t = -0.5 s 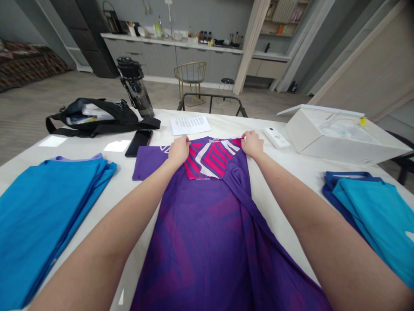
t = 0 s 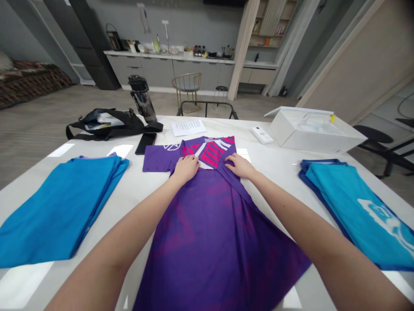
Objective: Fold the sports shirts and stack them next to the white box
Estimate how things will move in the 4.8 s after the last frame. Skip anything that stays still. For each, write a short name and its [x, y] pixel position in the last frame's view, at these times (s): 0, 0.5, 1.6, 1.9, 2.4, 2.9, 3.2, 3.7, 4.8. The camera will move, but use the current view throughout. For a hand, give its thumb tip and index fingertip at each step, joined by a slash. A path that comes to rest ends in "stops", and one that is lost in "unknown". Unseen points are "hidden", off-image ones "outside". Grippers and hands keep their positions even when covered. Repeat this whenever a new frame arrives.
purple sports shirt: [208, 212] [210, 222] [214, 225] [213, 234] [206, 228] [209, 235] [205, 234] [204, 242] [202, 230]
left hand: [199, 163]/[199, 161] [225, 204]/[228, 195] [285, 240]/[281, 240] [249, 272]/[250, 266] outside outside outside outside outside/[217, 303]
right hand: [226, 165]/[225, 161] [240, 201]/[239, 194] [315, 275]/[310, 274] outside outside outside/[283, 307] outside outside [261, 296]/[258, 286]

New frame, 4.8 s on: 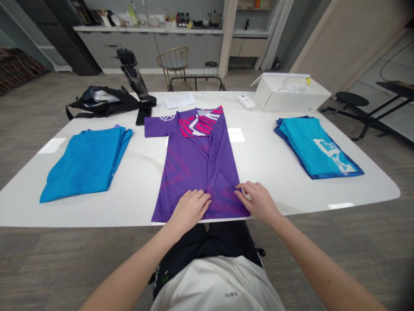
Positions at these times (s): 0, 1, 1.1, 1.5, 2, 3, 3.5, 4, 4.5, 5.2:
left hand: [209, 202]/[210, 200] [211, 142]/[210, 141] [207, 132]/[206, 132] [187, 118]/[185, 118] [178, 114]/[176, 114] [162, 100]/[160, 104] [182, 111]/[184, 109] [191, 115]/[194, 114] [189, 116]/[192, 116] [184, 111]/[185, 111]
right hand: [237, 191]/[236, 189] [224, 138]/[223, 139] [223, 133]/[222, 134] [219, 109]/[219, 106] [220, 107]/[221, 106] [183, 108]/[183, 109] [207, 117]/[210, 122] [203, 122]/[211, 126] [209, 133]/[212, 134] [208, 132]/[208, 133]

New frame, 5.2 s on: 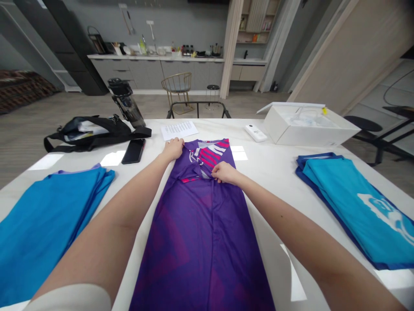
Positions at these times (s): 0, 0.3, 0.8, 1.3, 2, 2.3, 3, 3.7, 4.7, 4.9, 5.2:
purple sports shirt: [204, 216] [205, 216] [210, 214] [211, 211] [212, 224] [212, 231] [212, 240] [215, 263] [218, 260] [219, 253] [221, 275]
left hand: [182, 145]/[183, 145] [180, 144]/[182, 144] [194, 147]/[190, 148] [191, 142]/[190, 143] [201, 177]/[202, 169] [192, 227]/[189, 222] [183, 264]/[178, 259] outside outside outside outside
right hand: [212, 176]/[211, 177] [212, 166]/[212, 169] [226, 155]/[228, 157] [231, 148]/[233, 143] [219, 169]/[219, 163] [198, 210]/[193, 206] [190, 237]/[184, 233] [204, 277]/[197, 264] outside outside outside

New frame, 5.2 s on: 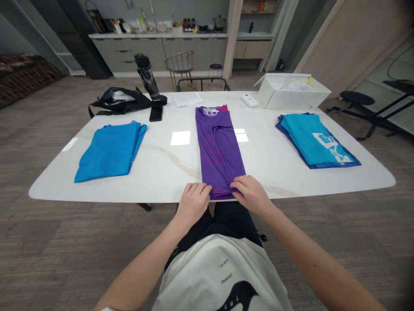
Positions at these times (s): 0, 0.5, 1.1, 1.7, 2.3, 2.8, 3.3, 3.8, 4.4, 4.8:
purple sports shirt: [219, 150] [219, 152] [219, 151] [219, 150] [219, 136] [218, 132] [218, 117] [215, 119] [214, 123] [214, 123]
left hand: [207, 193]/[212, 189] [208, 194]/[211, 192] [196, 193]/[207, 192] [202, 194]/[210, 197] [206, 138]/[203, 142] [206, 132]/[205, 133] [205, 106]/[211, 107] [200, 99]/[199, 100] [209, 107]/[210, 105] [210, 106]/[210, 101]
right hand: [232, 189]/[230, 188] [231, 192]/[231, 193] [243, 184]/[238, 185] [252, 189]/[246, 191] [233, 137]/[237, 146] [234, 134]/[235, 137] [234, 106]/[234, 110] [225, 101]/[225, 102] [215, 107]/[214, 105] [218, 107]/[220, 103]

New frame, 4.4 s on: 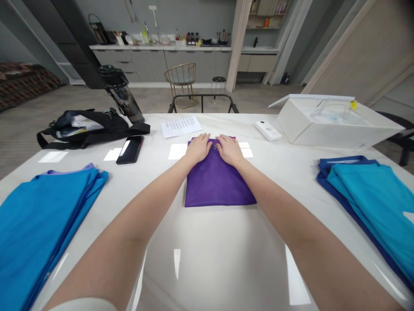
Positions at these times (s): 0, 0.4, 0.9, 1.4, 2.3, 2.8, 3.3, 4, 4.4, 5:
purple sports shirt: [217, 173] [217, 173] [217, 173] [217, 173] [217, 173] [217, 177] [222, 276] [221, 270] [222, 283] hidden
left hand: [210, 143]/[212, 138] [211, 141]/[211, 132] [207, 150]/[205, 141] [206, 166]/[204, 155] [212, 212]/[209, 190] [186, 210]/[186, 205] outside [186, 220]/[179, 204] [186, 221]/[183, 217] [357, 295]/[324, 248]
right hand: [218, 143]/[217, 138] [224, 142]/[226, 134] [227, 150]/[231, 142] [226, 163]/[231, 153] [226, 205]/[223, 187] [258, 210]/[253, 204] outside [239, 213]/[249, 202] [237, 219]/[244, 218] unknown

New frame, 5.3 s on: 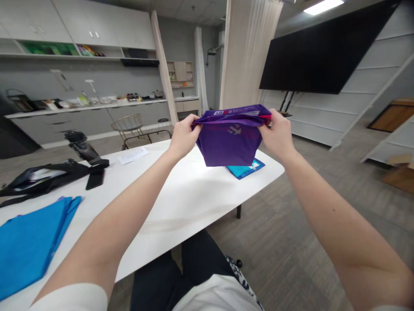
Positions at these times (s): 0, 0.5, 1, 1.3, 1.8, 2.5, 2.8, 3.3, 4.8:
purple sports shirt: [231, 138] [252, 175] [241, 150] [233, 157] [236, 157] [236, 157] [236, 157] [236, 157] hidden
blue sports shirt: [29, 244] [29, 244] [29, 244] [29, 244] [29, 244] [29, 244] [29, 244] [29, 244] [4, 242]
left hand: [200, 125]/[203, 123] [232, 161]/[233, 161] [226, 143]/[228, 143] [216, 146]/[214, 143] [233, 153]/[228, 148] [246, 173]/[238, 161] [243, 173]/[236, 163] [202, 181]/[203, 181] [23, 226]/[30, 225]
right hand: [257, 119]/[256, 119] [264, 154]/[261, 152] [247, 131]/[247, 132] [234, 143]/[237, 139] [236, 149]/[237, 147] [245, 163]/[243, 159] [248, 164]/[248, 160] [215, 174]/[215, 174] [59, 212]/[60, 214]

